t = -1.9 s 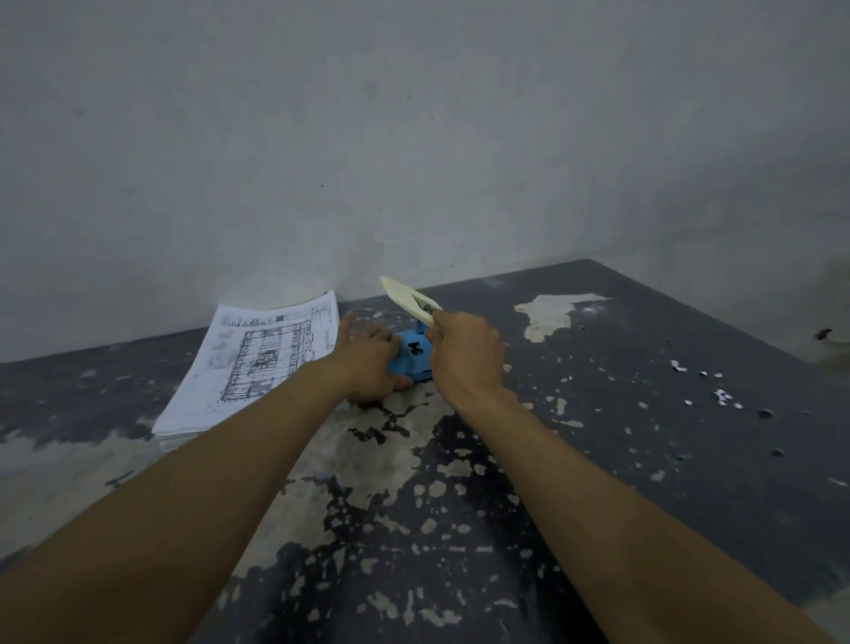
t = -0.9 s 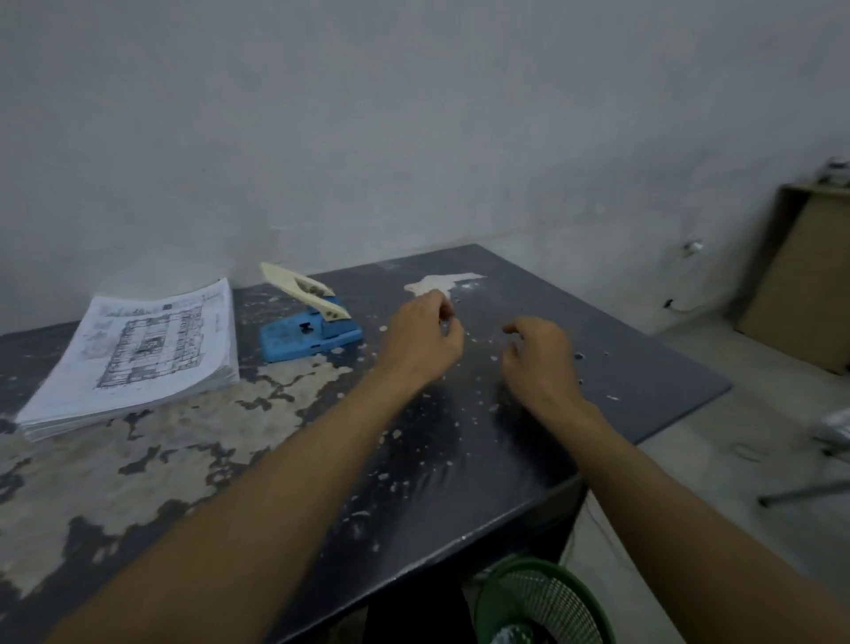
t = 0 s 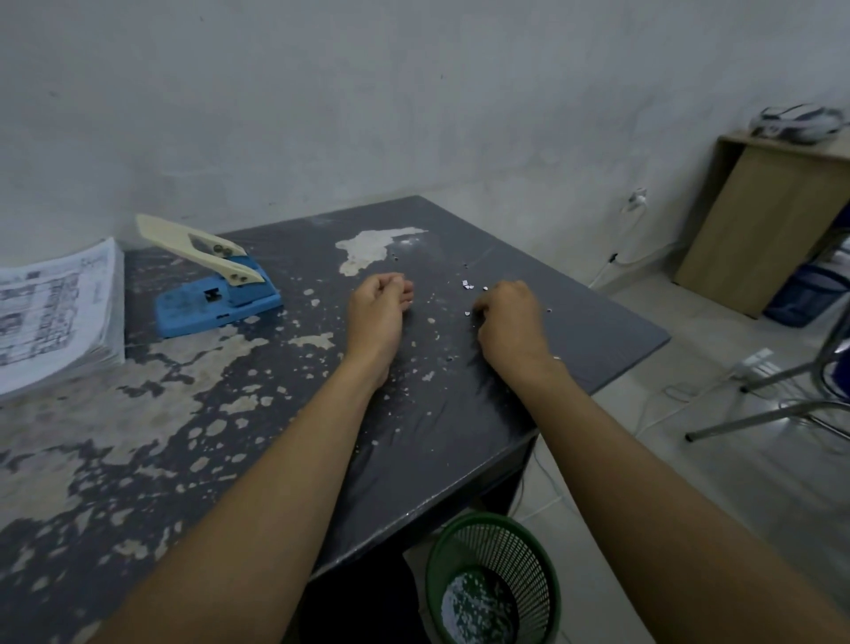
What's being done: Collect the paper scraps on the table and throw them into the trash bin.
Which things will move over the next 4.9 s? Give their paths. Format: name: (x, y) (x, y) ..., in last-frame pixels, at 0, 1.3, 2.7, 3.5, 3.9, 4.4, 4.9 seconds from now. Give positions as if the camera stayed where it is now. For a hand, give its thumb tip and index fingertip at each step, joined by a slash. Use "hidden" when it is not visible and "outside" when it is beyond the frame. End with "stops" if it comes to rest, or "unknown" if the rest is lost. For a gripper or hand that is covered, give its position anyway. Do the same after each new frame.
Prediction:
small white paper scraps: (473, 291) (365, 322) (375, 330) (367, 327) (368, 327) (373, 329) (386, 325)
left hand: (394, 280)/(406, 280) (347, 289)/(393, 274) (357, 293)/(397, 282) (346, 292)/(390, 276) (346, 293)/(393, 277) (353, 293)/(397, 278) (365, 286)/(411, 274)
right hand: (502, 322)/(482, 320) (409, 287)/(407, 275) (476, 310)/(460, 307) (426, 334)/(421, 326) (415, 359)/(426, 359) (376, 299)/(372, 305) (521, 315)/(509, 312)

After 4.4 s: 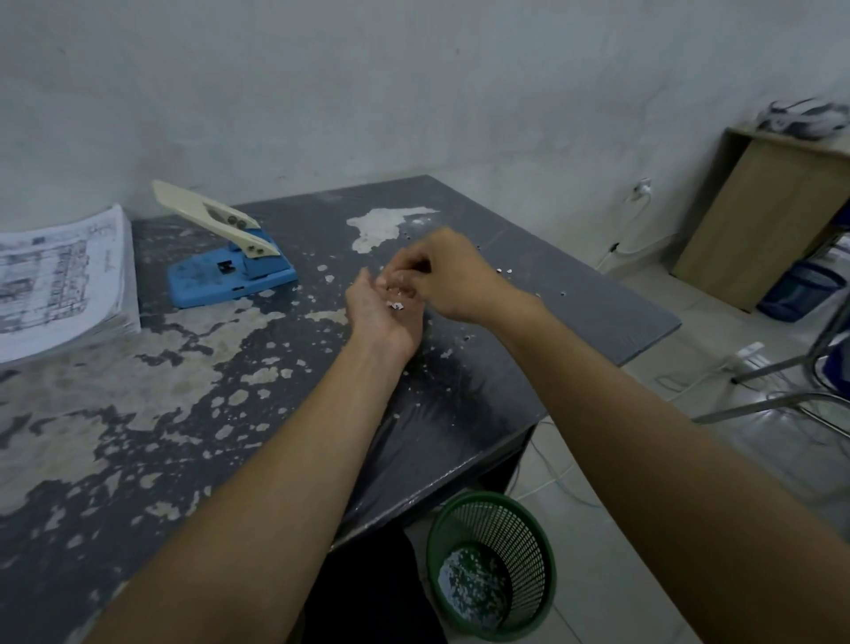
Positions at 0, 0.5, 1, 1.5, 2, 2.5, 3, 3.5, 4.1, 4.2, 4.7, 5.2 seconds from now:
small white paper scraps: (394, 305) (406, 302) (409, 300) (406, 303) (407, 303) (409, 302) (408, 300) (414, 279) (408, 280) (409, 281) (410, 283) (416, 283)
left hand: (371, 269)/(416, 256) (384, 263)/(430, 253) (387, 263)/(434, 253) (384, 266)/(432, 256) (384, 265)/(432, 255) (384, 267)/(423, 257) (385, 265)/(428, 254) (390, 248)/(432, 239) (387, 247)/(429, 239) (387, 247)/(429, 239) stops
right hand: (397, 275)/(391, 281) (537, 297)/(525, 294) (533, 309)/(510, 301) (508, 307)/(483, 302) (523, 305)/(507, 312) (423, 274)/(408, 270) (420, 273)/(417, 263) (535, 295)/(526, 292) (509, 290)/(475, 263) (512, 287)/(476, 267) (498, 278)/(485, 285) (490, 270)/(480, 268)

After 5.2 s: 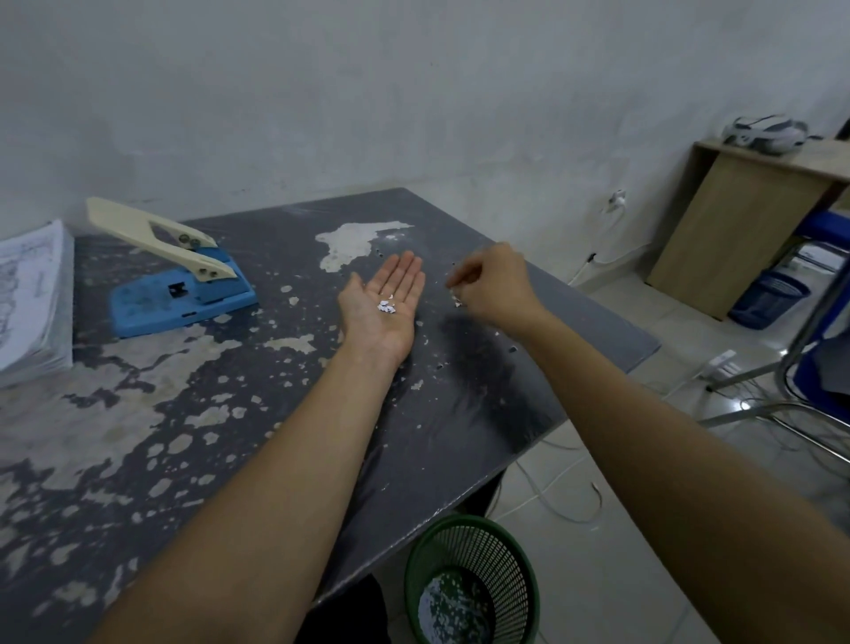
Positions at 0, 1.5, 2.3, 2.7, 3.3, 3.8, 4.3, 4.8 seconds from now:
small white paper scraps: (386, 305) (412, 313) (411, 313) (414, 314) (422, 316) stops
left hand: (360, 272)/(406, 261) (387, 279)/(437, 270) (387, 279)/(438, 269) (388, 281)/(439, 270) (394, 284)/(449, 270) stops
right hand: (465, 291)/(454, 289) (516, 316)/(483, 314) (515, 324)/(494, 329) (483, 304)/(478, 298) (438, 304)/(428, 293) (492, 331)/(494, 329) (486, 324)/(505, 334) (435, 297)/(427, 294)

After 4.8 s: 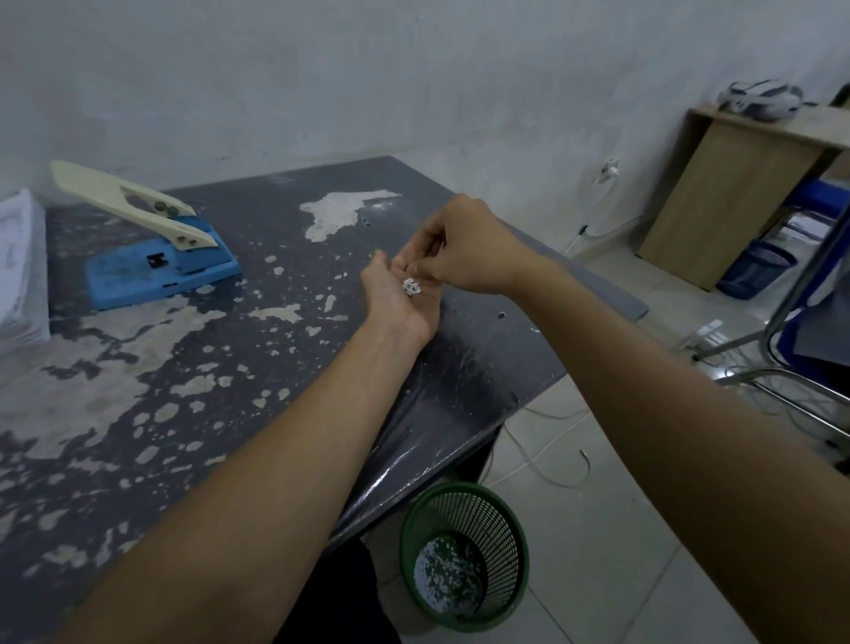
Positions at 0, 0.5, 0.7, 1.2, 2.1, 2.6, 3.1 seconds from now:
small white paper scraps: (412, 285) (418, 282) (451, 296) (550, 426) (481, 556) (457, 540) (473, 563)
left hand: (382, 251)/(440, 235) (393, 246)/(441, 233) (429, 253)/(480, 237) (528, 366)/(590, 355) (471, 521)/(495, 512) (443, 503)/(464, 507) (433, 494)/(459, 506)
right hand: (422, 263)/(415, 260) (448, 239)/(426, 238) (470, 234)/(448, 226) (612, 371)/(581, 347) (508, 515)/(495, 503) (488, 534)/(478, 513) (502, 532)/(475, 526)

